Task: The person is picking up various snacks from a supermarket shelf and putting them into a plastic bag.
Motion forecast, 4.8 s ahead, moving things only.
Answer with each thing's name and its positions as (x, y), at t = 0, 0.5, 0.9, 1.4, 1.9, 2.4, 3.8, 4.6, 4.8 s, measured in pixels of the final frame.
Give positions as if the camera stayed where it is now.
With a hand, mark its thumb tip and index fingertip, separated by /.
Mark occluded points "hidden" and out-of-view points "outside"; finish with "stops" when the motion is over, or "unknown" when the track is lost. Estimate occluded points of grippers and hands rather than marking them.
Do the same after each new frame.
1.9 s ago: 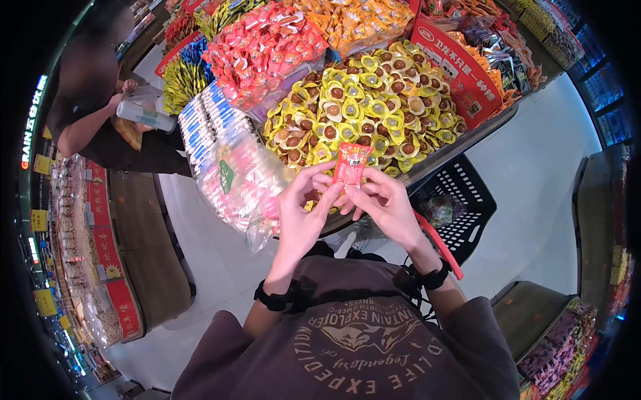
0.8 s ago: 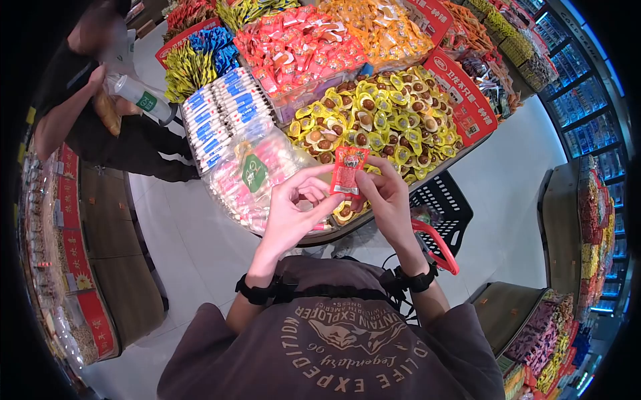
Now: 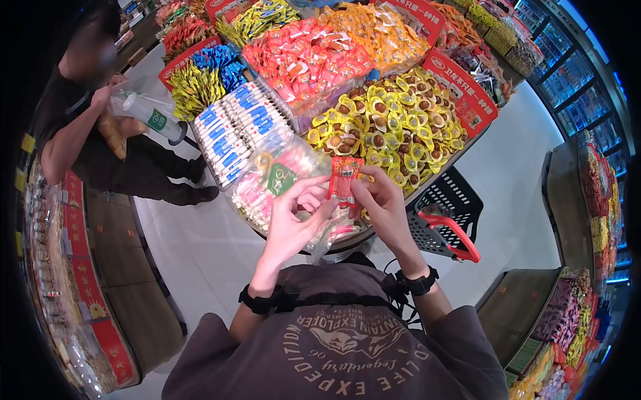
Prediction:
red snack packet: (345, 180) (349, 180) (374, 188) (320, 194) hidden hidden hidden hidden hidden
clear plastic bag with green logo: (290, 188) (290, 188) (300, 189) (299, 186) (294, 186) (296, 183) (299, 177) (293, 175) (293, 175)
white sausage stick with pink label: hidden hidden hidden hidden hidden hidden (377, 161) (318, 188) (314, 186)
left hand: (335, 204)/(330, 177) (335, 204)/(334, 180) (330, 212)/(329, 188) (328, 201)/(329, 195) (333, 217)/(333, 212) (304, 194)/(304, 191) (299, 180)/(292, 162) (311, 194)/(311, 174) (299, 190)/(298, 174)
right hand: (354, 183)/(351, 170) (350, 190)/(350, 174) (376, 185)/(373, 175) (327, 204)/(325, 196) (310, 202)/(303, 196) (315, 208)/(309, 201) (377, 170)/(381, 160) (324, 200)/(320, 186) (332, 195)/(330, 176)

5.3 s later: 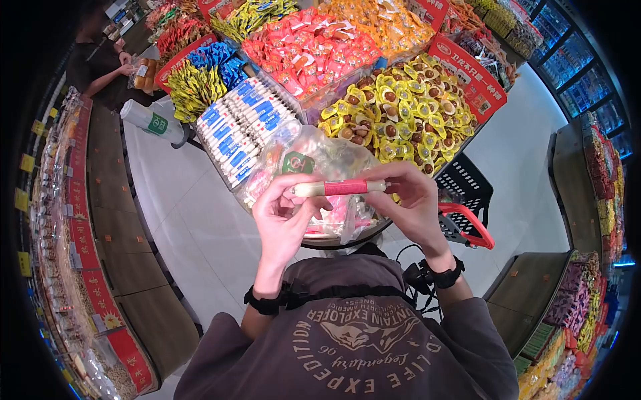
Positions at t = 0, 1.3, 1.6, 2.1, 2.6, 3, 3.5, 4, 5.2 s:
clear plastic bag with green logo: (311, 172) (330, 162) (379, 136) (380, 138) (372, 139) stops
white sausage stick with pink label: (340, 187) (319, 200) (323, 200) (325, 192) (331, 183) (336, 180) (338, 184) (327, 194) (332, 186)
left hand: (314, 192)/(311, 174) (300, 200)/(295, 188) (303, 201)/(299, 187) (305, 193)/(303, 179) (312, 185)/(310, 172) (314, 182)/(310, 166) (313, 186)/(308, 170) (311, 184)/(301, 162) (296, 193)/(287, 172)
right hand: (366, 196)/(367, 174) (358, 112)/(358, 110) (428, 87)/(420, 87) (415, 118)/(417, 119) (445, 143)/(451, 129) (363, 186)/(364, 168) (370, 183)/(367, 175) (333, 219)/(338, 192) (372, 188)/(364, 167)

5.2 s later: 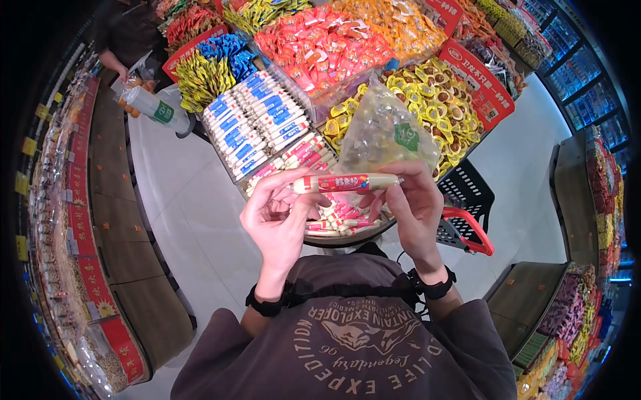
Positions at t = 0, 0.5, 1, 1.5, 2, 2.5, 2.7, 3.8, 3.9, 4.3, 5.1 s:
clear plastic bag with green logo: (388, 137) (388, 137) (388, 137) (388, 137) (388, 137) (388, 137) (388, 137) (388, 137) (388, 137) (388, 137) (411, 156)
white sausage stick with pink label: (345, 183) (346, 182) (363, 185) (359, 193) (361, 190) (366, 186) (352, 170) (344, 183) (347, 183) (375, 208) hidden
left hand: (307, 189)/(299, 167) (308, 187)/(302, 169) (344, 221)/(327, 194) (367, 247)/(343, 219) (367, 244)/(343, 216) (363, 239)/(343, 211) (320, 197)/(310, 175) (296, 190)/(289, 174) (298, 188)/(293, 173) (338, 214)/(335, 191) (347, 192)/(350, 186)
right hand: (385, 187)/(378, 166) (385, 184)/(383, 172) (399, 155)/(381, 151) (370, 148)/(346, 142) (379, 139)/(347, 138) (393, 139)/(366, 142) (394, 148)/(384, 147) (389, 180)/(388, 175) (389, 182)/(387, 170) (376, 195)/(365, 203) (394, 136)/(385, 139)

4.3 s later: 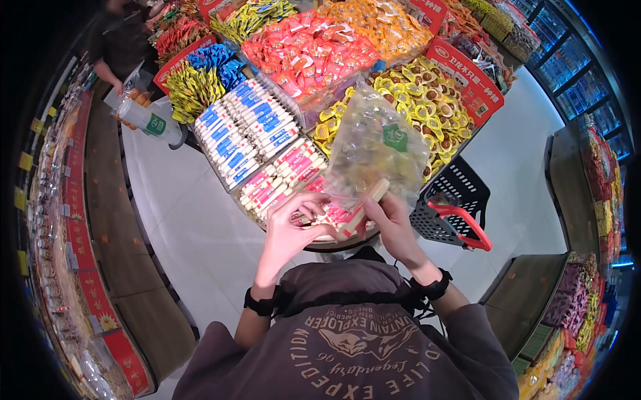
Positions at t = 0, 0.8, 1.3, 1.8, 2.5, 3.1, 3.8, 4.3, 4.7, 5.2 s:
clear plastic bag with green logo: (376, 150) (393, 154) (387, 153) (381, 155) (379, 149) stops
red snack packet: hidden hidden hidden hidden hidden (346, 53) (330, 160) (331, 179) (328, 183) (333, 180)
left hand: (329, 217)/(325, 194) (338, 195)/(341, 189) (342, 198)/(343, 194) (331, 197)/(334, 192) (308, 209)/(307, 202) (307, 197)/(307, 189) (329, 183)/(330, 163) (339, 216)/(326, 181) (340, 225)/(323, 190) (345, 223)/(325, 190)
right hand: (365, 196)/(355, 205) (382, 136)/(373, 141) (368, 143)/(366, 132) (354, 226)/(350, 216) (333, 72)/(332, 62) (343, 56)/(348, 56) (350, 142)/(354, 136) (349, 151)/(354, 138) (346, 154)/(353, 142) (349, 149)/(353, 139)

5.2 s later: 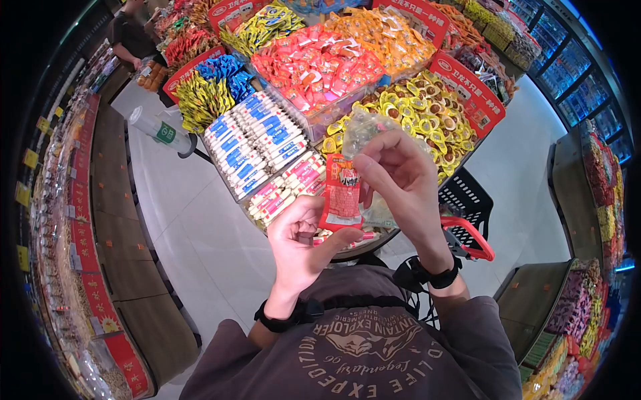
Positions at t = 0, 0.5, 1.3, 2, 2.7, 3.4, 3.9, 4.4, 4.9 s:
red snack packet: (343, 192) (323, 182) (349, 175) (327, 187) (347, 178) (356, 179) (368, 173) (378, 162) (391, 158)
left hand: (353, 232)/(335, 202) (328, 199)/(314, 176) (324, 204)/(310, 178) (329, 200)/(316, 176) (326, 206)/(328, 186) (355, 206)/(335, 173) (369, 199)/(347, 166) (375, 180)/(360, 161) (383, 183)/(385, 171)
right hand: (359, 164)/(362, 155) (349, 172)/(356, 155) (355, 184)/(363, 149) (341, 195)/(346, 158) (354, 184)/(351, 145) (370, 185)/(375, 149) (377, 173)/(379, 143) (390, 168)/(393, 140) (387, 168)/(381, 140)

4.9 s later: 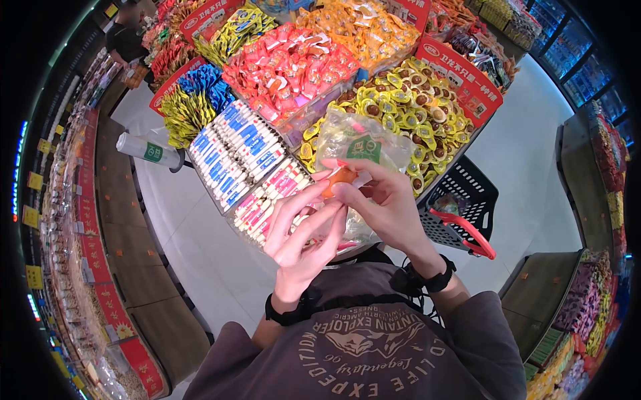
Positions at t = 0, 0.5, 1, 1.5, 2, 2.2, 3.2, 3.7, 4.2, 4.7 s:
clear plastic bag with green logo: (363, 160) (363, 160) (358, 177) (358, 176) (358, 170) (359, 174) stops
red snack packet: (340, 180) (370, 170) (337, 262) hidden hidden hidden hidden hidden hidden hidden
orange snack packet: hidden hidden hidden hidden hidden hidden hidden (404, 36) (351, 121) (308, 205)
left hand: (336, 207)/(331, 196) (317, 228)/(304, 209) (316, 221)/(314, 214) (317, 233)/(316, 226) (313, 214)/(311, 208) (312, 212)/(312, 208) (303, 206)/(315, 196) (300, 205)/(308, 197) (316, 205)/(316, 190) (310, 228)/(302, 203)
right hand: (333, 194)/(328, 160) (365, 167)/(355, 151) (328, 268)/(332, 265) (346, 146)/(340, 137) (343, 240)/(337, 226) (381, 183)/(371, 179) (379, 50)/(390, 47) (396, 30)/(406, 29) (356, 113)/(353, 98) (314, 214)/(319, 178)

